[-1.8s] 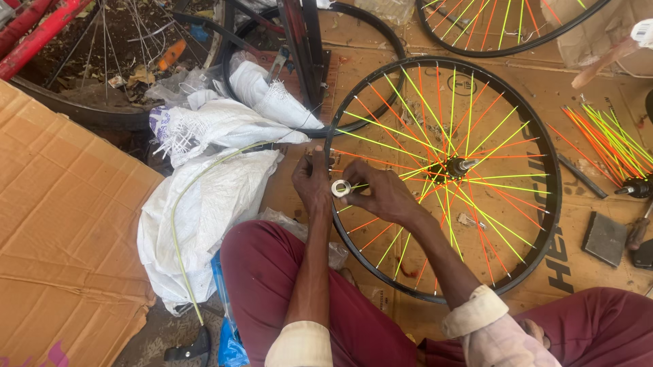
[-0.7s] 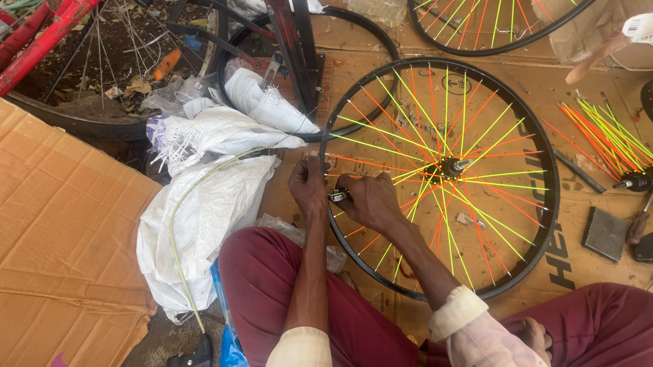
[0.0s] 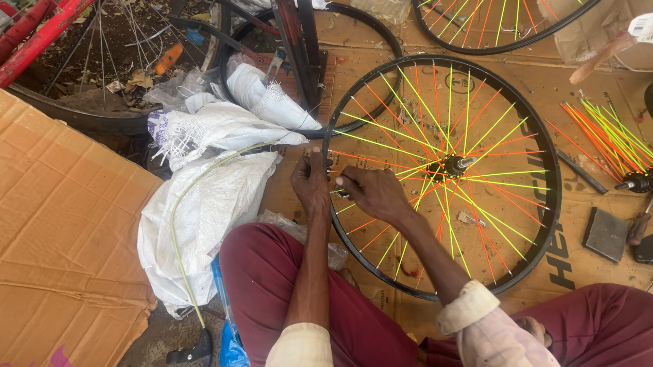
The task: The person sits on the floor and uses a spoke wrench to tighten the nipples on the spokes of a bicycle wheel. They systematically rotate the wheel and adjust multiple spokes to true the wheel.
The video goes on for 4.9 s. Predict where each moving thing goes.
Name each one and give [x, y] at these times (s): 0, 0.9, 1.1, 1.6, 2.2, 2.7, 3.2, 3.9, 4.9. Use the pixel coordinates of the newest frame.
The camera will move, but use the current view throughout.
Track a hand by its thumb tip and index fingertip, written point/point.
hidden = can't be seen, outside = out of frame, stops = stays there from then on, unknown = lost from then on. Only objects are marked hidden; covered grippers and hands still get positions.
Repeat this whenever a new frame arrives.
round silver spoke wrench: [342, 190] [345, 208] [344, 204] [338, 167] [337, 171] [335, 170] [335, 168] [333, 170] [336, 190]
right hand: [340, 182]/[348, 184] [348, 220]/[337, 199] [355, 209]/[344, 198] [340, 173]/[348, 153] [337, 177]/[344, 165] [333, 188]/[339, 166] [331, 181]/[333, 160] [331, 187]/[339, 171] [336, 204]/[346, 191]

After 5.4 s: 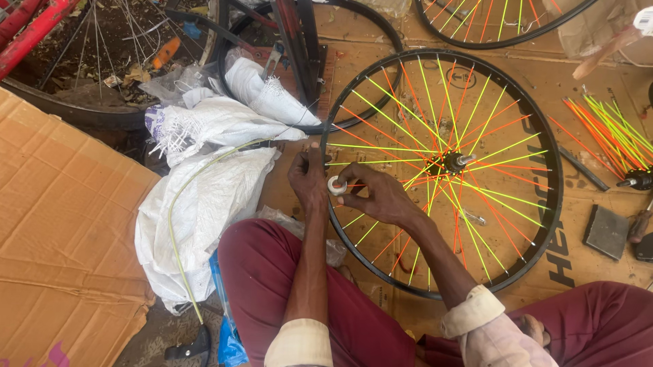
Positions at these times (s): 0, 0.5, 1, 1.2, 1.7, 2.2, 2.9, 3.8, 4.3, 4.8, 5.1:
round silver spoke wrench: [337, 186] [337, 186] [335, 188] [335, 187] [334, 189] [335, 186] [345, 205] [326, 176] [329, 177] [325, 177] [324, 181]
right hand: [335, 200]/[338, 182] [338, 197]/[350, 174] [337, 196]/[345, 179] [334, 203]/[340, 182] [337, 194]/[345, 182] [329, 196]/[340, 186] [347, 213]/[343, 198] [327, 187]/[332, 166] [329, 185]/[330, 170] [327, 182]/[336, 176] [326, 191]/[328, 180]

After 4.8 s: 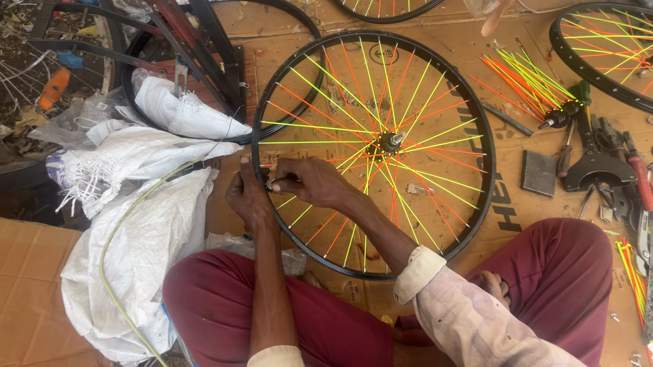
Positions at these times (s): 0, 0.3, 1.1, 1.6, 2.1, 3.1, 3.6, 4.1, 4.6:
round silver spoke wrench: [272, 185] [274, 188] [273, 183] [275, 180] [292, 181] [292, 200] stops
right hand: [275, 189]/[284, 180] [278, 198]/[278, 185] [278, 188]/[284, 179] [279, 192]/[283, 179] [289, 187]/[295, 174] [301, 205]/[288, 194] [294, 211]/[295, 192] [296, 209]/[296, 187] [291, 207]/[298, 186]

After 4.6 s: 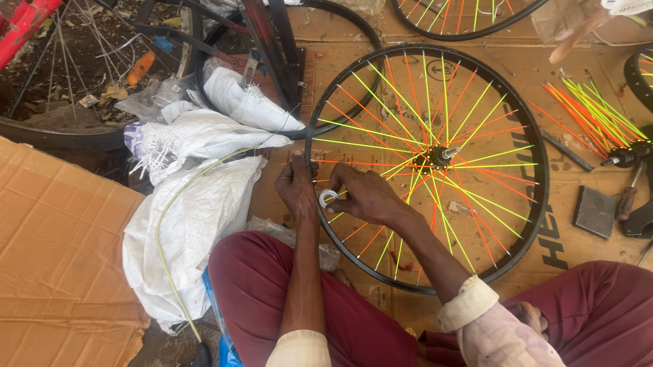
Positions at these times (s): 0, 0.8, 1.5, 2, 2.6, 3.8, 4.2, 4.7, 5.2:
round silver spoke wrench: [329, 199] [330, 198] [328, 197] [330, 197] [331, 199] [330, 202] [323, 188] [331, 177] [324, 177]
right hand: [328, 206]/[337, 186] [335, 213]/[334, 194] [331, 211]/[334, 190] [330, 213]/[333, 195] [335, 217]/[333, 193] [324, 194]/[336, 190] [333, 199]/[330, 191] [332, 186]/[328, 171] [322, 190]/[323, 175]

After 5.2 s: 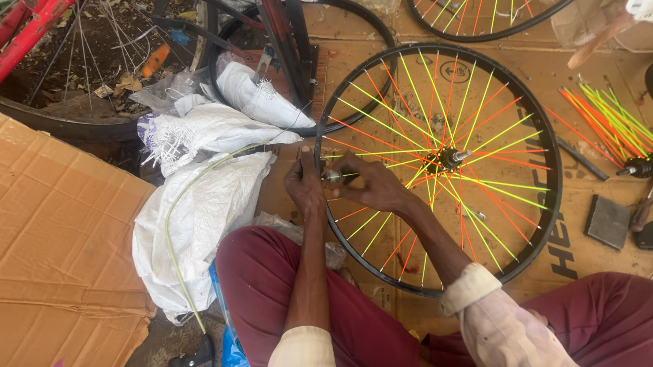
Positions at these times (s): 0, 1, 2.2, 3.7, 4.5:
right hand: [330, 188]/[332, 173] [333, 187]/[336, 171] [333, 185]/[341, 173] [330, 189]/[333, 172] [333, 193]/[342, 183]

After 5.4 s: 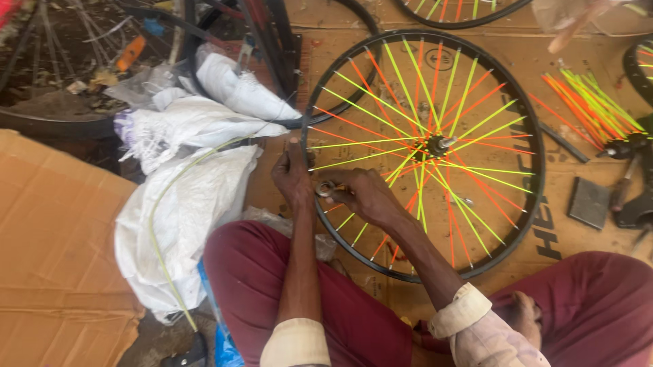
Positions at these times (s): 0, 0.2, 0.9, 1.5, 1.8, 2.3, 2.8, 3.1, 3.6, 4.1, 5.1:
round silver spoke wrench: [324, 189] [326, 191] [325, 190] [326, 190] [327, 192] [327, 188] [328, 191] [319, 179] [319, 144] [328, 141] [319, 163]
right hand: [330, 196]/[323, 178] [329, 197]/[331, 180] [323, 199]/[328, 180] [326, 204]/[330, 184] [329, 200]/[334, 183] [325, 202]/[326, 187] [325, 205]/[330, 188] [321, 192]/[329, 185] [315, 156]/[326, 140] [327, 157]/[329, 135] [322, 167]/[326, 157]

